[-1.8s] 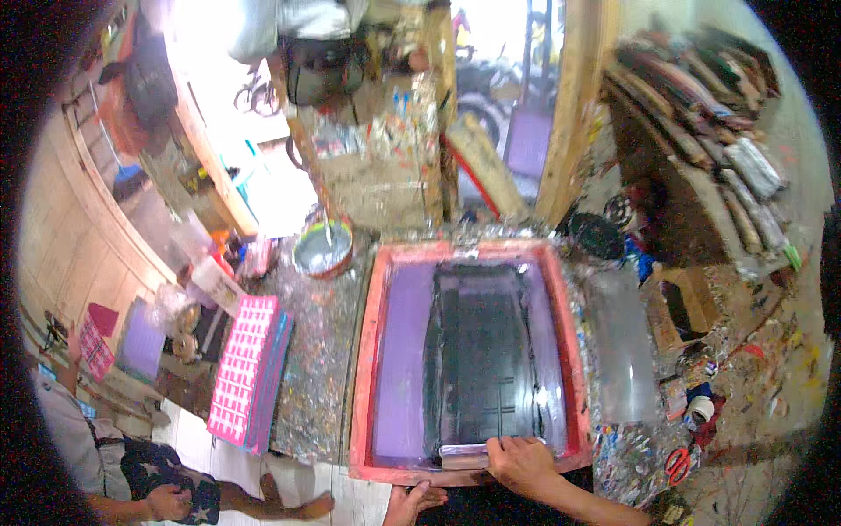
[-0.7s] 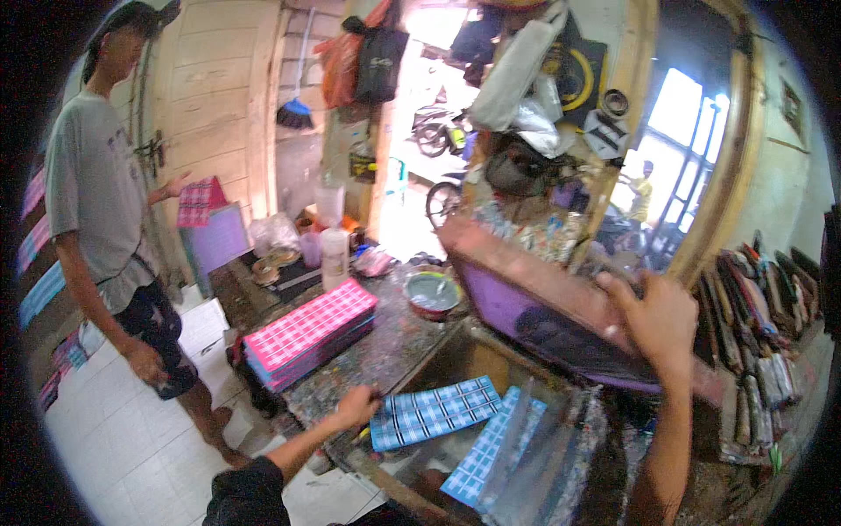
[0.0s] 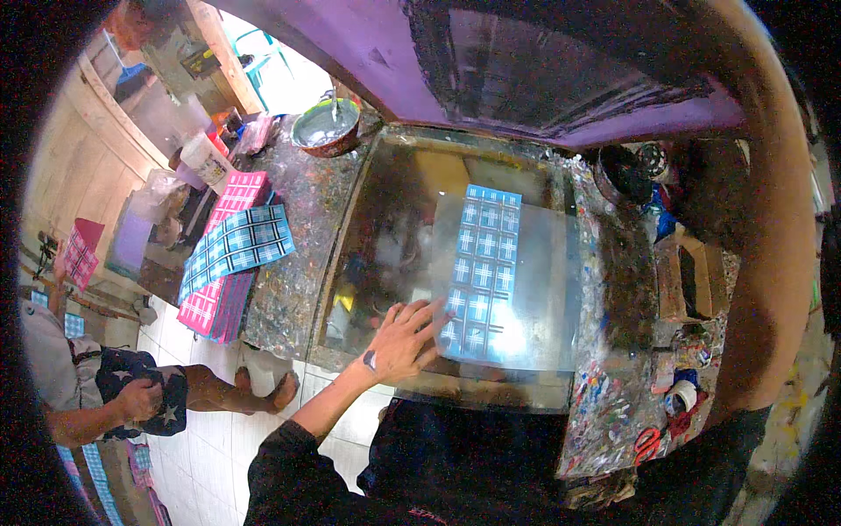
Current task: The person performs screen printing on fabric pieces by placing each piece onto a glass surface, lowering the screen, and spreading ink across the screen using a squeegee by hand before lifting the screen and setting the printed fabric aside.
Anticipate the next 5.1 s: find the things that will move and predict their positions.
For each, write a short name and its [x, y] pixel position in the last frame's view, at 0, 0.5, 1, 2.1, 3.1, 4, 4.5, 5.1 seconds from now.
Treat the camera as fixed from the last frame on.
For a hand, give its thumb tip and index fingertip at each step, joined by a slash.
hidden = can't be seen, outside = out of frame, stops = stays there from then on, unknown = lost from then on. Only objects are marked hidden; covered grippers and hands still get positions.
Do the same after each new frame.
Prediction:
red wooden printing screen with purple mesh: [526, 59] hidden hidden [472, 270] [458, 265] [476, 228] [501, 55] [502, 31]
wooden squeegee: hidden hidden hidden [474, 344] [488, 164] [511, 307] outside outside
blue plaid fabric piece: [482, 272] [482, 272] [482, 272] [482, 272] [482, 272] [482, 272] [533, 176] [253, 242]
clear plastic alignment sheet: [506, 283] [501, 290] [500, 287] [637, 288] [637, 288] [637, 288] [637, 288] [565, 282]
left hand: [435, 350]/[445, 314] [442, 356]/[449, 314] [439, 356]/[447, 314] [383, 383]/[384, 370] [389, 380]/[396, 379] [386, 330]/[377, 302] [469, 183]/[477, 184] [166, 248]/[163, 238]

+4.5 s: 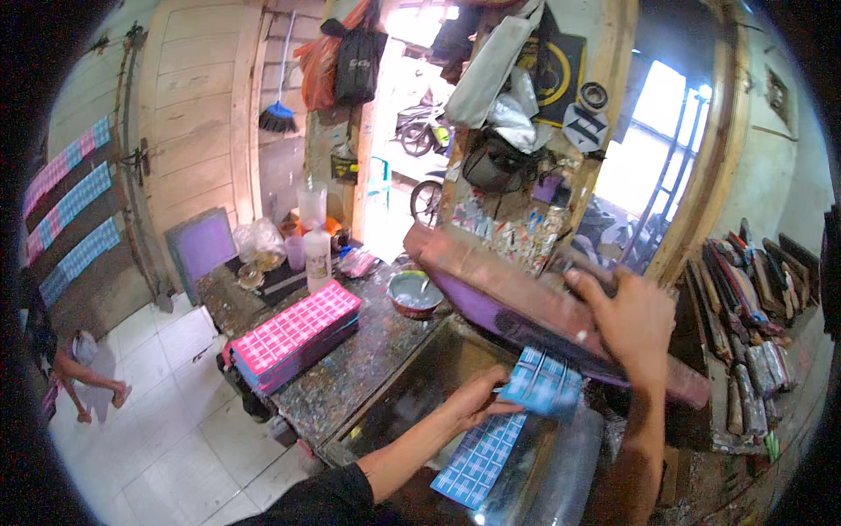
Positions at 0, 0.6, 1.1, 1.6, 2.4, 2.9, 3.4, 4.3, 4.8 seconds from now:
red wooden printing screen with purple mesh: [545, 313] [552, 288] [554, 310] [556, 308] [560, 304] [560, 298] [482, 432] [461, 446] [477, 432]
wooden squeegee: [598, 274] [604, 227] hidden hidden hidden hidden [462, 491] [496, 421] [453, 499]
blue plaid fabric piece: [541, 384] [316, 341] [175, 307] stops
clear plastic alignment sheet: [568, 467] [521, 456] [497, 449] [494, 457] [489, 459] [507, 465] [596, 485] stops
left hand: [497, 377]/[502, 379] [257, 295]/[259, 286] [425, 487]/[440, 461] [420, 493]/[438, 467] [422, 492]/[437, 466] [494, 498]/[499, 473] [378, 483]/[380, 480] [361, 520]/[363, 520] [357, 495]/[364, 496]
right hand: [573, 276]/[612, 296] [606, 229]/[635, 249] [600, 228]/[626, 253] unknown

